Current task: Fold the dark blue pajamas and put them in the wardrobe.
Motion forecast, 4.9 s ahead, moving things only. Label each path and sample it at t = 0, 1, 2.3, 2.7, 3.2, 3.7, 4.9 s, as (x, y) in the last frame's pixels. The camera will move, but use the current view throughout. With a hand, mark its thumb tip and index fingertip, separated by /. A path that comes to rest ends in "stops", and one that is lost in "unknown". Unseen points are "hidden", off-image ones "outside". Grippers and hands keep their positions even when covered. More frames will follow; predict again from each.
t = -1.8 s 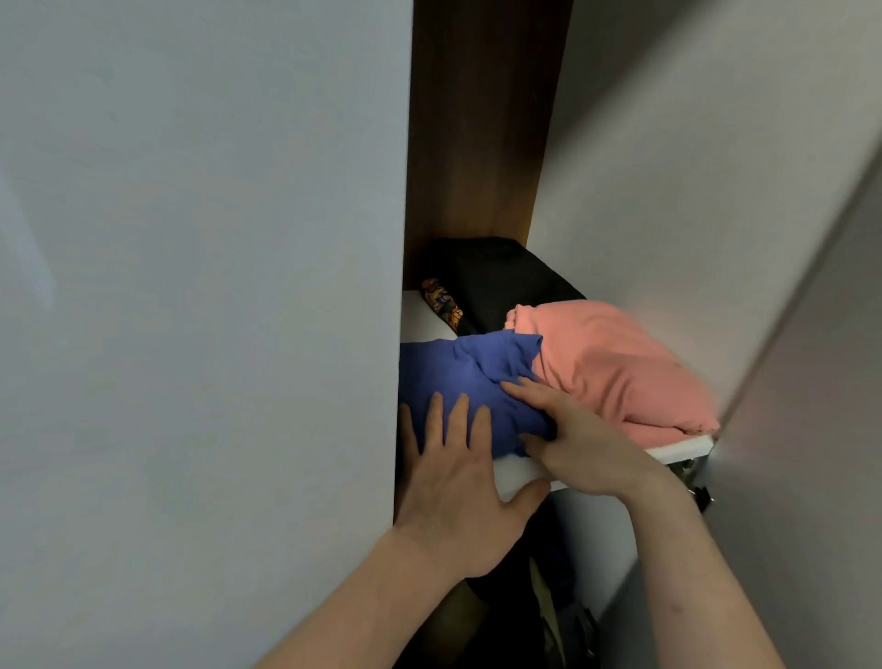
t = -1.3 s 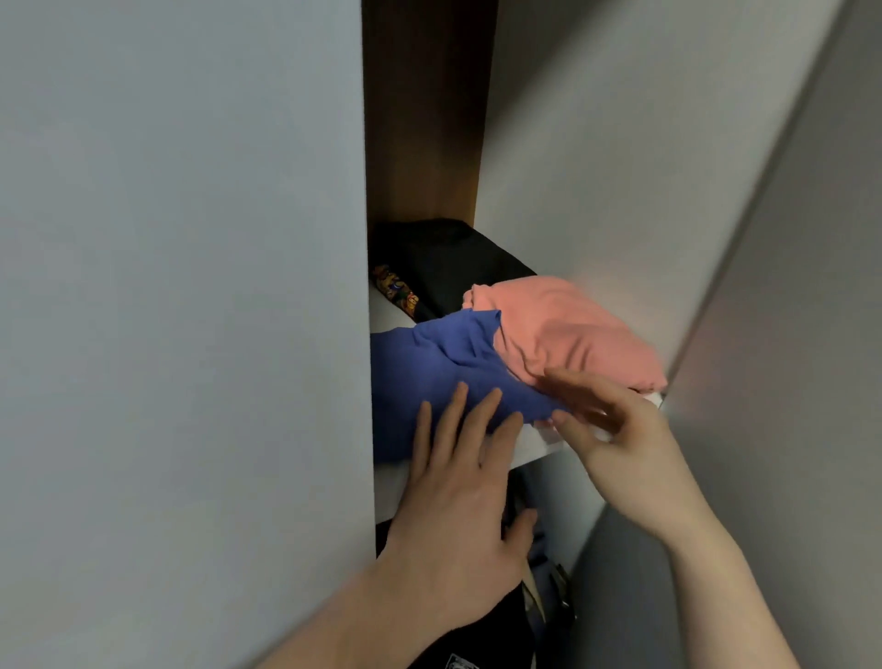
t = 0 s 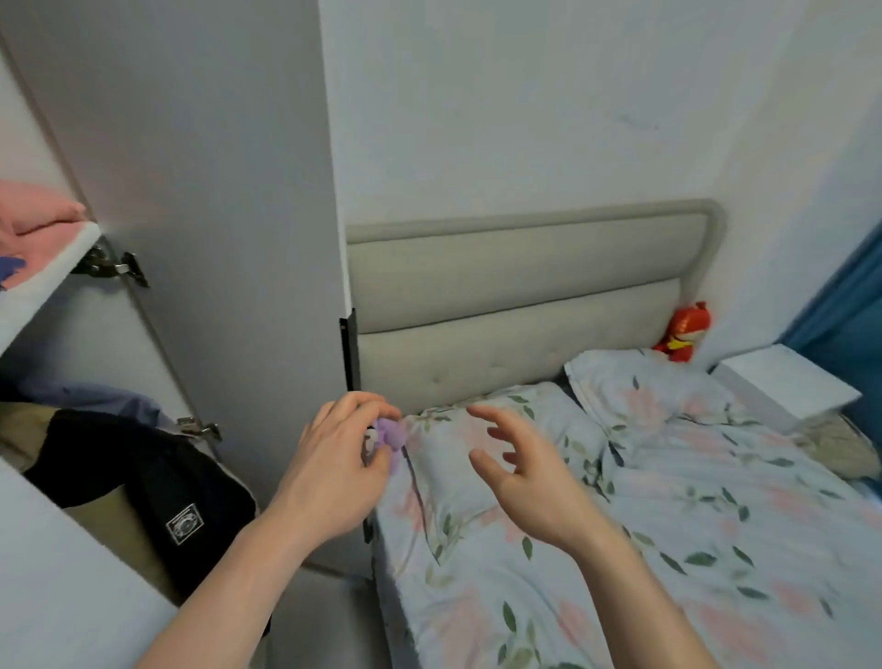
left hand: (380, 450)/(398, 421) outside unknown

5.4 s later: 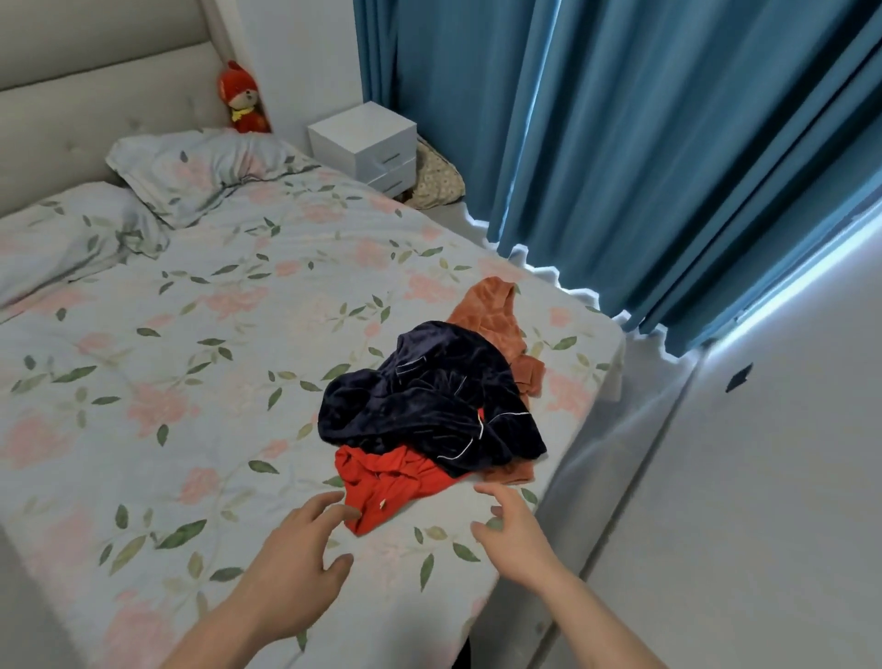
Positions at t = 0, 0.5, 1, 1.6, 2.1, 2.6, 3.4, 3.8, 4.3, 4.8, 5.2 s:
dark blue velvet pajama top: (430, 400) (430, 400) (433, 398) (440, 386) (496, 332) (556, 373) (401, 453) (416, 527) (307, 650) outside outside
left hand: (354, 546)/(364, 505) (420, 453)/(420, 429) (411, 442)/(414, 423) (389, 447)/(389, 423) (460, 366)/(432, 389) (496, 427)/(488, 430) (441, 274)/(459, 280) (350, 425)/(356, 400) outside outside outside
right hand: (474, 522)/(473, 487) (513, 457)/(510, 430) (474, 440)/(494, 414) (464, 403)/(452, 399) (573, 194)/(632, 186) (647, 261)/(738, 257) (440, 510)/(434, 434) (417, 457)/(416, 471) outside outside outside

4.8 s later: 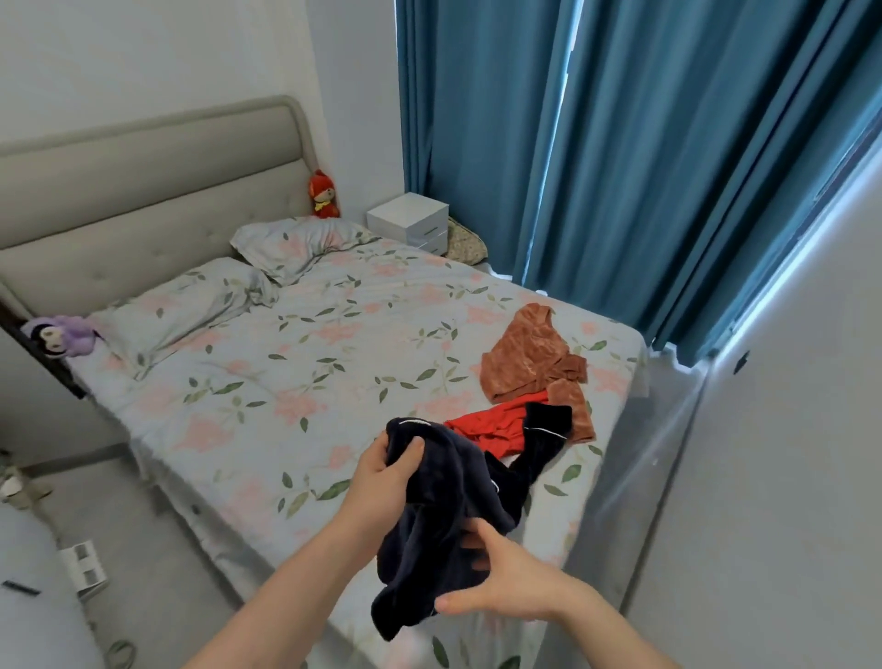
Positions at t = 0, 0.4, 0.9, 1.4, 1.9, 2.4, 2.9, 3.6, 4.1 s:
dark blue velvet pajama top: (438, 513) (386, 514) (210, 566) (242, 536) (281, 490) (279, 461) (330, 252) (291, 226) (279, 403)
left hand: (419, 439)/(430, 436) (347, 422)/(360, 415) (185, 468)/(203, 446) (185, 383)/(183, 392) (210, 390)/(195, 383) (194, 372)/(202, 385) (258, 152)/(272, 154) (220, 196)/(232, 201) (204, 395)/(196, 395)
right hand: (434, 606)/(446, 527) (425, 543)/(413, 543) (361, 449)/(333, 443) (342, 550)/(359, 549) (428, 528)/(433, 526) (409, 503)/(402, 508) (466, 209)/(470, 189) (400, 245)/(383, 225) (342, 458)/(331, 446)

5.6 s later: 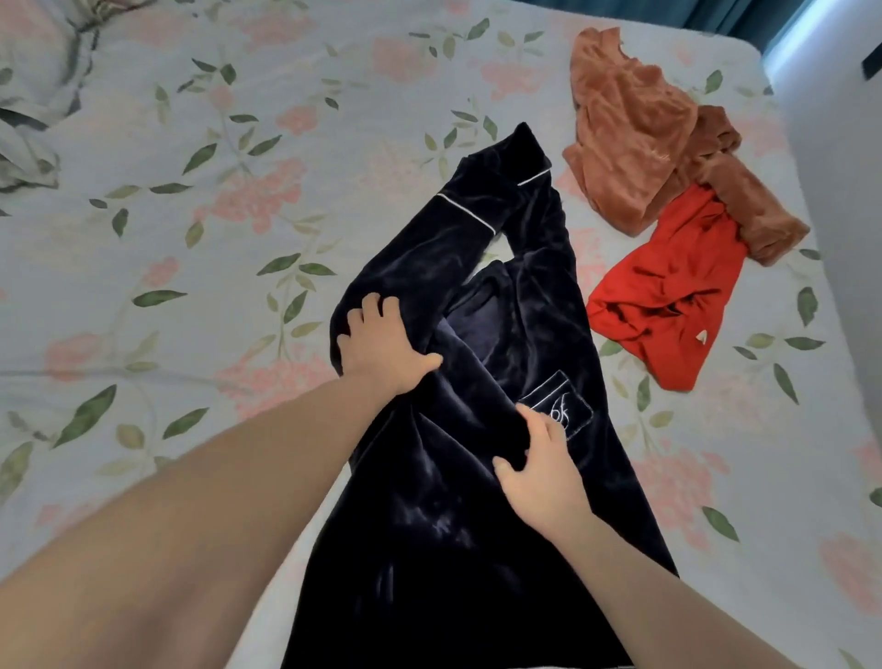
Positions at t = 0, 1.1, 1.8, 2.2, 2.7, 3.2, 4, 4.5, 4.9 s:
dark blue velvet pajama top: (469, 476) (427, 407) (409, 381) (407, 383) (374, 391) (445, 460) (442, 468) (454, 458) (457, 473)
left hand: (438, 361)/(390, 302) (344, 334)/(339, 308) (222, 254)/(213, 256) (196, 246)/(196, 233) (294, 262)/(303, 249) (279, 521)/(252, 467) (287, 546)/(273, 527) (357, 610)/(362, 578) (341, 666)/(314, 643)
right hand: (497, 456)/(520, 404) (387, 355)/(419, 291) (369, 298)/(368, 278) (359, 320)/(363, 290) (361, 340)/(374, 282) (378, 618)/(347, 561) (402, 596)/(405, 578) (525, 628)/(532, 651) outside

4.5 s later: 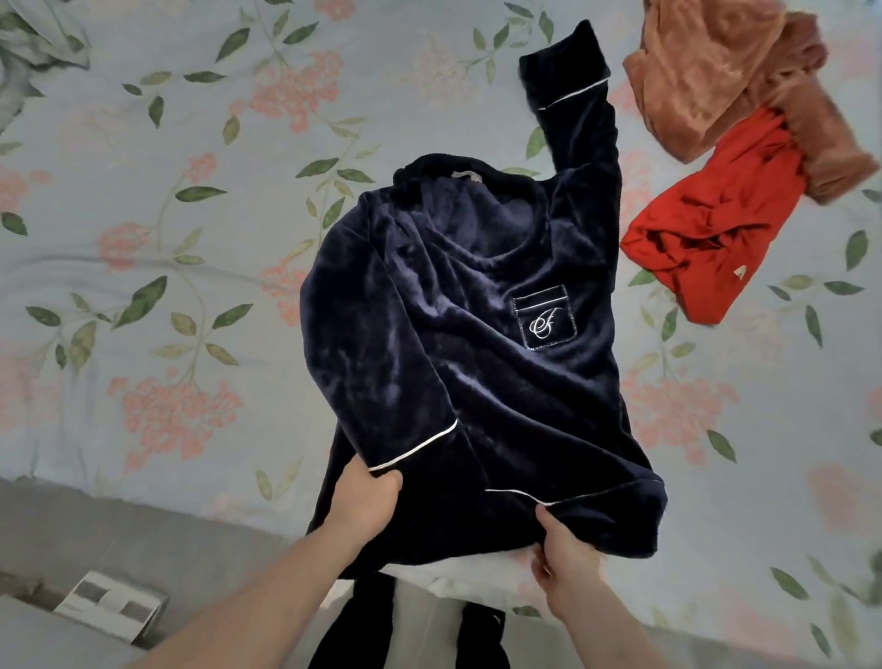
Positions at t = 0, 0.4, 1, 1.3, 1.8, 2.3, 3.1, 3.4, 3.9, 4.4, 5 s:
dark blue velvet pajama top: (482, 366) (484, 380) (477, 385) (478, 387) (475, 374) (473, 343) (491, 309) (491, 308) (493, 304) (490, 311) (480, 381)
left hand: (391, 481)/(395, 458) (376, 521)/(354, 503) (363, 546)/(318, 510) (419, 446)/(397, 375) (483, 384)/(479, 345) (484, 255)/(480, 248) (505, 291)/(447, 215) (503, 293)/(446, 215) (505, 291)/(449, 213) (467, 159)/(474, 168) (527, 451)/(530, 437)
right hand: (533, 511)/(537, 530) (513, 560)/(520, 592) (496, 590)/(509, 635) (544, 451)/(548, 437) (563, 376)/(560, 365) (530, 363)/(558, 334) (590, 170)/(632, 165) (581, 140)/(629, 154) (597, 114)/(607, 128) (623, 149)/(629, 133) (599, 395)/(594, 363)

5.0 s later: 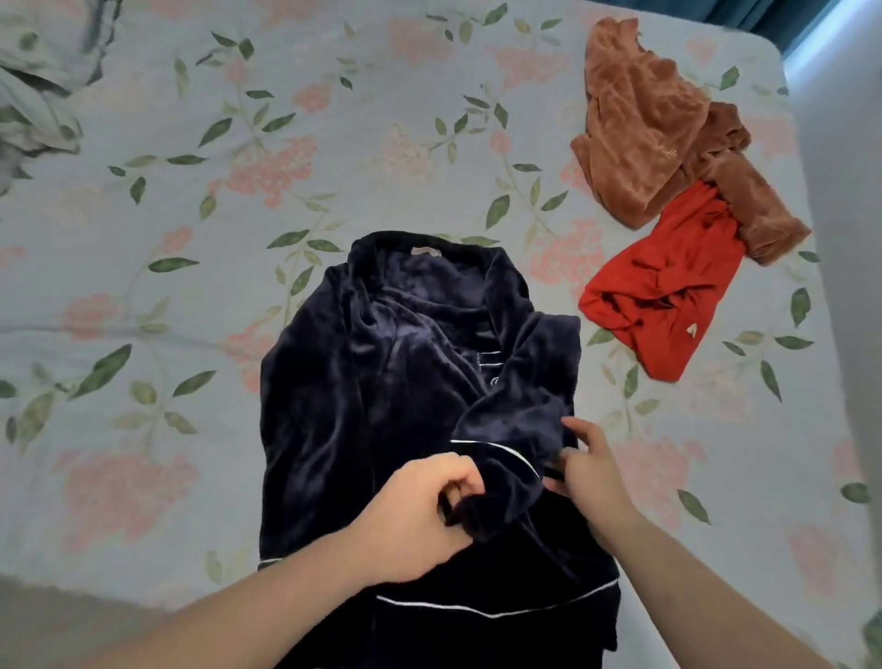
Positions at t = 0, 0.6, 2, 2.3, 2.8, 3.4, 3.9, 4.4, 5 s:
dark blue velvet pajama top: (434, 448) (428, 465) (435, 455) (430, 455) (429, 457) (433, 452) (422, 419) (423, 408) (427, 422)
left hand: (476, 525)/(476, 511) (379, 533)/(345, 476) (343, 578)/(367, 585) (368, 548)/(375, 533) (364, 560)/(368, 465) (348, 396)/(351, 391) (358, 292)/(339, 275) (374, 281)/(367, 278) (325, 350)/(334, 350)
right hand: (559, 458)/(552, 425) (492, 512)/(531, 499) (514, 598)/(494, 545) (492, 570)/(488, 527) (475, 566)/(488, 487) (525, 424)/(515, 415) (487, 297)/(512, 291) (479, 310)/(489, 304) (534, 362)/(516, 344)

